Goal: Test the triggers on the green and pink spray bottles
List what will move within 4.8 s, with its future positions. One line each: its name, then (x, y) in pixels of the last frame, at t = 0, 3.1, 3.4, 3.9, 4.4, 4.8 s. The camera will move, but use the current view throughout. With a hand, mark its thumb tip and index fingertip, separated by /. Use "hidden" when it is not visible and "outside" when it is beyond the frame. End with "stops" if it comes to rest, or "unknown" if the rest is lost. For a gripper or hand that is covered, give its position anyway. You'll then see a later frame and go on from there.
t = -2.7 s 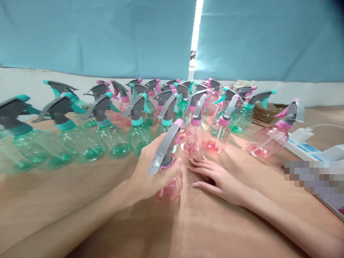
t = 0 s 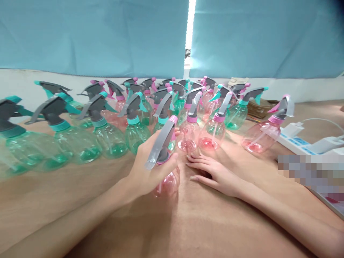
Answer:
pink spray bottle: (166, 169) (271, 150) (248, 129) (241, 124) (244, 122) (242, 118)
left hand: (174, 153)/(178, 133) (263, 161)/(256, 132) (226, 169)/(226, 160) (234, 174)/(238, 165) (243, 159)/(240, 152) (253, 126)/(233, 116)

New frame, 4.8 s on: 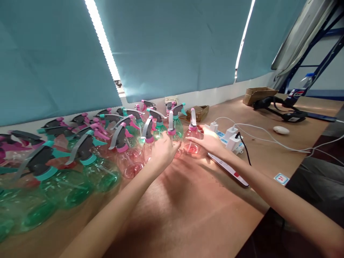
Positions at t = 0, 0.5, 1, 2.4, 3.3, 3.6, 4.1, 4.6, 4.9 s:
pink spray bottle: (173, 137) (173, 138) (176, 145) stops
pink spray bottle: (193, 136) (193, 137) (196, 140) outside outside outside outside stops
left hand: (179, 142)/(167, 136) (179, 144)/(169, 142) (178, 156)/(165, 142) (59, 248)/(53, 246) (47, 252)/(64, 232) (44, 256)/(47, 250) (59, 243)/(75, 210) (59, 241)/(75, 210) (58, 244)/(76, 208)
right hand: (188, 137)/(193, 129) (187, 137)/(190, 132) (188, 138)/(194, 140) outside/(79, 235) (128, 237)/(120, 213) (129, 236)/(121, 213) stops

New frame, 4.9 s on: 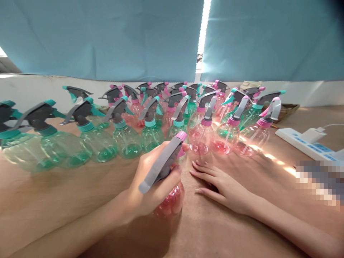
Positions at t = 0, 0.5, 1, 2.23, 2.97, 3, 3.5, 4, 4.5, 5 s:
left hand: (180, 169)/(190, 148) (176, 169)/(186, 159) (172, 169)/(183, 165) (176, 169)/(184, 155) unknown

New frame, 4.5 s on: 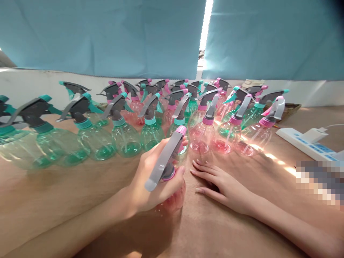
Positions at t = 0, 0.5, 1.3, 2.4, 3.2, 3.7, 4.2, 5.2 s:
pink spray bottle: (170, 179) (170, 180) (170, 180) (169, 178) (169, 178) (168, 177) hidden (280, 200)

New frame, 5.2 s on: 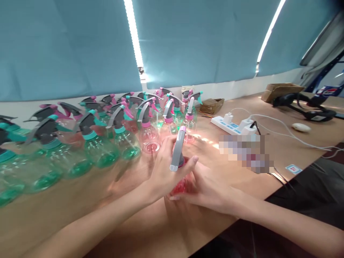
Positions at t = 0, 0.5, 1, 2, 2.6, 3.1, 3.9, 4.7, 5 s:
pink spray bottle: (178, 172) (213, 140) (209, 124) (205, 122) (205, 125) stops
smartphone: (246, 156) (246, 156) (246, 156) (246, 156) (238, 150) (240, 154) (239, 150) stops
left hand: (195, 156)/(187, 141) (193, 167)/(190, 149) (186, 168)/(189, 161) (182, 161)/(184, 160) (187, 168)/(189, 164) (186, 177)/(189, 173) (170, 187)/(178, 184) outside outside
right hand: (173, 198)/(168, 162) (209, 151)/(209, 133) (205, 131)/(205, 120) (203, 132)/(205, 115) (237, 152)/(234, 145) (239, 167)/(240, 154) (227, 169)/(228, 158) (74, 232)/(78, 202) outside

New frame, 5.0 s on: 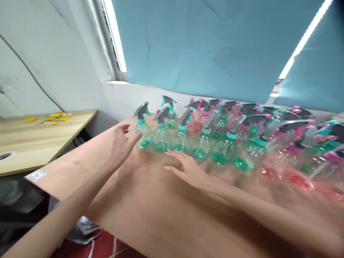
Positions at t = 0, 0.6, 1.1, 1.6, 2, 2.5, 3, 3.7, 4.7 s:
green spray bottle: (144, 130) (137, 137) (168, 173) (243, 190) (269, 191) (255, 184) (259, 178) (261, 175) (261, 174)
left hand: (142, 133)/(130, 126) (144, 137)/(134, 131) (173, 178)/(162, 158) unknown
right hand: (169, 170)/(165, 155) (151, 172)/(149, 160) (172, 213)/(173, 162) (238, 224)/(235, 174) (253, 227)/(252, 168) (260, 226)/(248, 174) (266, 216)/(250, 184) (267, 212)/(251, 184) unknown

